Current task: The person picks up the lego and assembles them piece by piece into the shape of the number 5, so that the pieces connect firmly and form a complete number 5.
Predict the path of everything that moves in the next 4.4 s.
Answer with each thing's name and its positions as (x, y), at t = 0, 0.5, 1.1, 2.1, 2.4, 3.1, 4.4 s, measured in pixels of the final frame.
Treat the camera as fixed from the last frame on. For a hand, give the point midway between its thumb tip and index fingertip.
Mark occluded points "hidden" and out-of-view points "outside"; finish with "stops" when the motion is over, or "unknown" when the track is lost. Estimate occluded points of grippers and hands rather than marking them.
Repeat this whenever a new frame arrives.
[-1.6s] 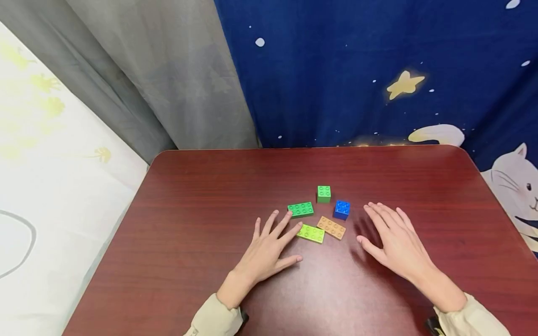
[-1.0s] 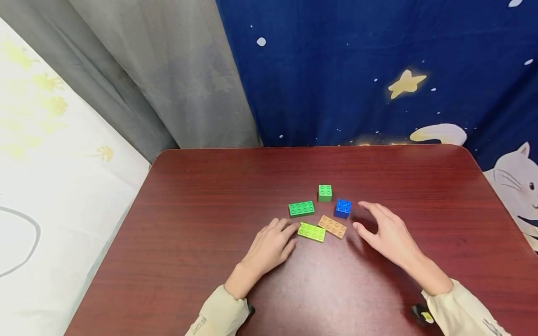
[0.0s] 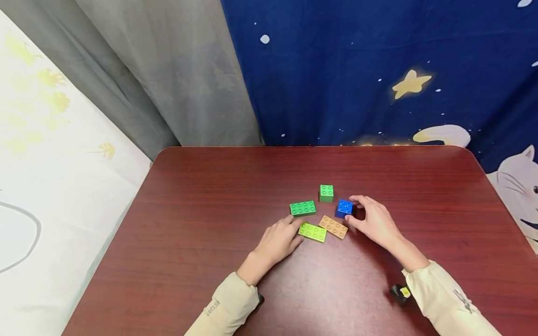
blue square brick: (345, 208) (344, 209) (342, 211) (328, 220) (323, 224) (319, 228) (319, 227)
left hand: (300, 230) (298, 232) (298, 232) (298, 232) (298, 232) (298, 232) (310, 226)
right hand: (344, 209) (344, 210) (341, 212) (326, 222) (321, 226) (316, 229) (316, 229)

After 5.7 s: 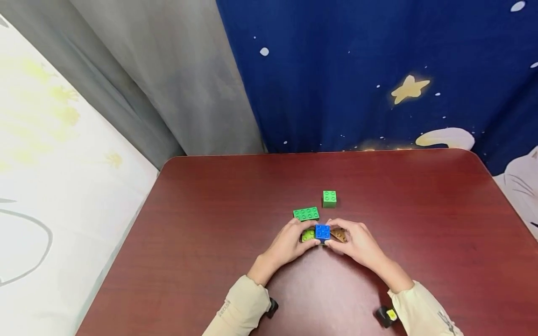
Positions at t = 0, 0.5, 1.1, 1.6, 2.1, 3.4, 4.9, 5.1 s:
lime green flat plate: (310, 235) (310, 235) (310, 237) (310, 240) (313, 248) stops
green flat plate: (306, 214) (306, 214) (306, 214) (306, 214) (306, 214) (304, 218) (317, 231) (317, 231)
left hand: (314, 232) (315, 235) (316, 236) (316, 240) (301, 232) (293, 222) (306, 233) (308, 232)

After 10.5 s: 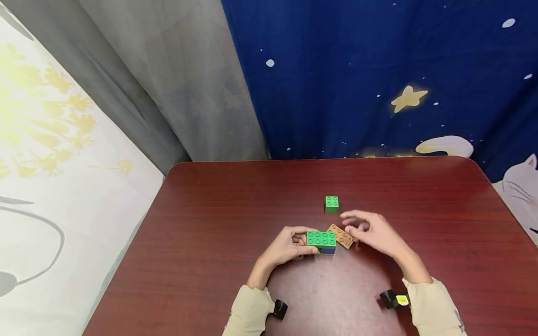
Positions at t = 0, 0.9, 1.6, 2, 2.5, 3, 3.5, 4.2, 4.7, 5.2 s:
bright green square brick: (332, 204) (332, 202) (321, 213) (320, 222) (318, 226) (318, 228) (316, 232) stops
left hand: (315, 244) (318, 244) (319, 241) (318, 238) (314, 230) (314, 230) (312, 233) stops
right hand: (339, 224) (330, 203) (320, 215) (317, 224) (317, 227) (316, 229) (313, 233) stops

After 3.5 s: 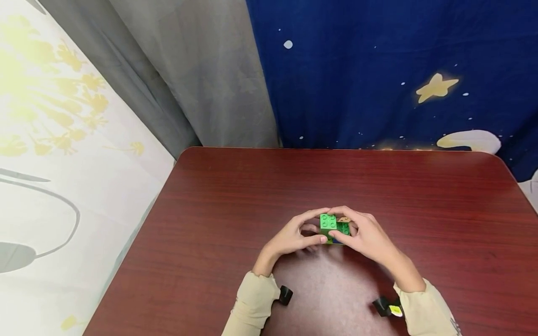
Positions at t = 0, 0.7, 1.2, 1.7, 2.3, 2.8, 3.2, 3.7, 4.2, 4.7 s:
tan flat plate: (345, 220) (345, 220) (345, 220) (345, 220) (345, 220) (345, 220) (360, 229) (363, 218) (370, 208) (367, 209)
right hand: (325, 225) (330, 226) (329, 227) (328, 228) (340, 222) (354, 227) (352, 234) (356, 223) (356, 214) (350, 216)

